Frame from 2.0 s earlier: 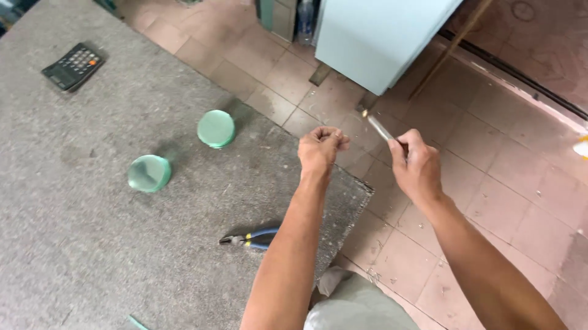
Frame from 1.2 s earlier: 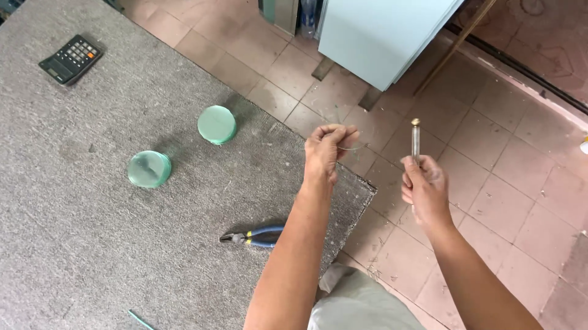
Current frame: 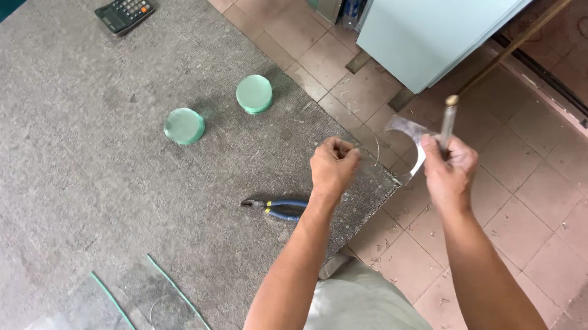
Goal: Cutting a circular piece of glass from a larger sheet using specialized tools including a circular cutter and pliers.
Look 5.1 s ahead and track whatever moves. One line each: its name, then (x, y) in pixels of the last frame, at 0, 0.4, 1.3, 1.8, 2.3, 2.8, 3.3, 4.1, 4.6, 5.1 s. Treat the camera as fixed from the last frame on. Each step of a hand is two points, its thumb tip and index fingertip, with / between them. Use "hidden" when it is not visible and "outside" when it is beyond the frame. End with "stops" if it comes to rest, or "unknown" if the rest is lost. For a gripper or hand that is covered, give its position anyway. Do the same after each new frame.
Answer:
pen-style glass cutter with brass end: (446, 138) (409, 149) (170, 255) (154, 264) outside outside outside outside outside (198, 320)
clear glass disc: (358, 150) (228, 187) (219, 184) stops
scored clear glass strip: (165, 303) (165, 303) (165, 303) (194, 308) (187, 324) outside outside outside outside outside
left hand: (357, 154)/(356, 151) (226, 195)/(224, 195) outside outside outside outside outside outside outside outside
right hand: (422, 134)/(419, 145) (393, 152)/(395, 158) (184, 271)/(180, 261) (166, 274)/(160, 259) outside outside outside outside outside (198, 318)/(178, 329)

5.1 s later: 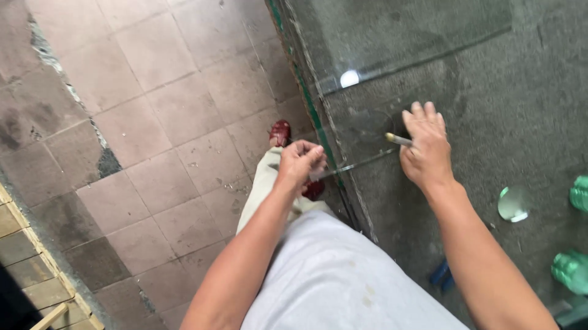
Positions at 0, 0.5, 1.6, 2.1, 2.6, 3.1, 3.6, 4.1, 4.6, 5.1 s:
pen-style glass cutter with brass end: (406, 142) (480, 202) (421, 258) (400, 257) outside outside outside outside outside outside
scored clear glass strip: (386, 131) (416, 126) stops
clear glass piece with circular cut: hidden (362, 166) (416, 192) (412, 195) (457, 243) outside outside outside outside outside
left hand: (320, 147)/(319, 150) (354, 167)/(359, 166) (408, 181)/(418, 166) (406, 195)/(432, 172) (462, 235)/(461, 233) outside outside outside outside outside
right hand: (409, 144)/(405, 115) (474, 176)/(459, 170) (426, 238)/(425, 242) (406, 235)/(405, 243) outside outside outside outside outside outside

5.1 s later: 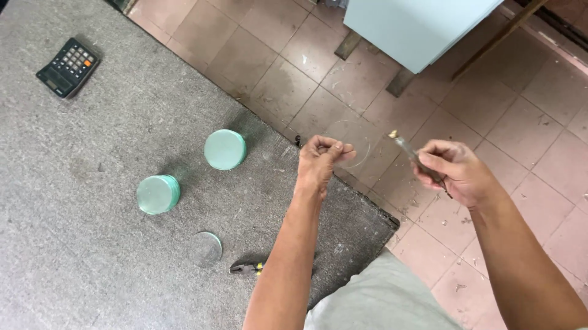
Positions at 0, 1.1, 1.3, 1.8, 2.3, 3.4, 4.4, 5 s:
pen-style glass cutter with brass end: (421, 163) (346, 216) (369, 186) (267, 258) outside outside outside outside
clear glass piece with circular cut: (349, 144) (202, 255) stops
left hand: (342, 145)/(337, 142) (205, 258)/(202, 259) (197, 256)/(198, 259) outside outside outside stops
right hand: (420, 162)/(418, 168) (347, 220)/(346, 213) (371, 190)/(373, 187) (278, 271)/(278, 265) outside outside outside outside

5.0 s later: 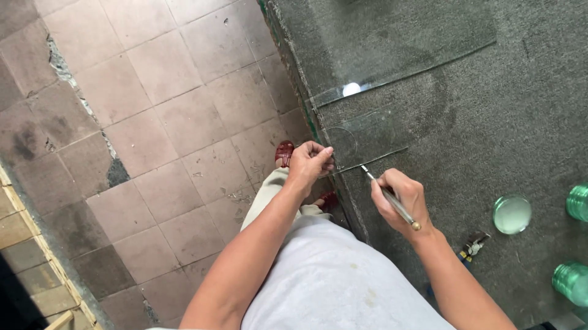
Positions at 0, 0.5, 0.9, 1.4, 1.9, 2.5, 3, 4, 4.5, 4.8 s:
pen-style glass cutter with brass end: (391, 199) (378, 146) (373, 149) (384, 169) (389, 175) (501, 314) (465, 310) (430, 264) (460, 309) outside
scored clear glass strip: (360, 140) (350, 146) (347, 148) (353, 146) (365, 143) (404, 153) stops
clear glass piece with circular cut: hidden hidden hidden hidden (314, 159) (474, 266) (428, 207) (422, 200) (465, 240) (494, 266)
left hand: (331, 148)/(327, 153) (330, 151)/(326, 157) (330, 152)/(326, 155) (322, 157)/(318, 159) (313, 158)/(311, 161) (482, 260)/(479, 255) (421, 204)/(418, 199) (418, 200)/(438, 180) unknown
right hand: (373, 182)/(382, 192) (359, 134)/(365, 140) (355, 134)/(365, 142) (389, 170)/(380, 138) (391, 177)/(376, 146) (495, 283)/(481, 293) (470, 290)/(451, 286) (434, 244)/(434, 250) (370, 177)/(391, 161) unknown

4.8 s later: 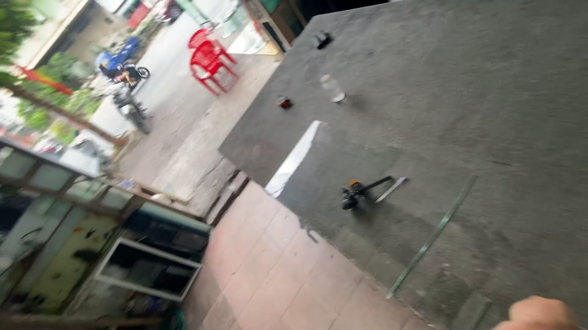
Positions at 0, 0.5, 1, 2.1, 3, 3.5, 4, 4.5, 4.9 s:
pen-style glass cutter with brass end: outside outside hidden hidden hidden outside (501, 283) (434, 276) (498, 322)
scored clear glass strip: (467, 309) (467, 309) (467, 309) (467, 309) (467, 309) (467, 309) (467, 309) (398, 295) (408, 298)
left hand: (529, 258)/(527, 248) outside outside outside outside outside outside (410, 308)/(406, 315) (416, 313)/(415, 320)

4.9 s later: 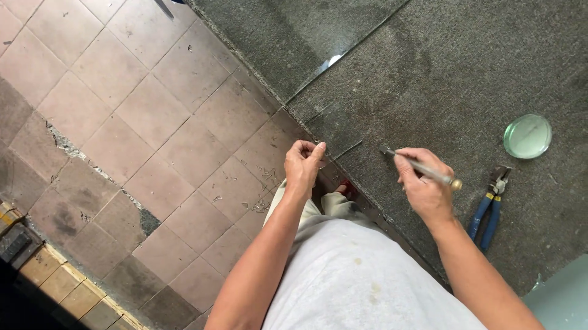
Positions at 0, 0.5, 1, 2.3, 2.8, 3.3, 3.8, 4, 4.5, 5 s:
pen-style glass cutter with brass end: (423, 169) (425, 160) (407, 158) (456, 185) (518, 269) outside outside outside outside outside
scored clear glass strip: (333, 133) (337, 136) (339, 135) (350, 144) (530, 188) outside outside outside outside (536, 226)
left hand: (324, 144)/(319, 150) (324, 139)/(323, 148) (329, 140)/(323, 148) (335, 145)/(329, 152) (516, 187)/(506, 190) outside outside outside outside (558, 219)/(560, 219)
right hand: (398, 158)/(397, 157) (396, 151)/(397, 147) (382, 144)/(387, 147) (432, 168)/(424, 178) (526, 274)/(518, 280) outside outside outside outside outside/(582, 309)

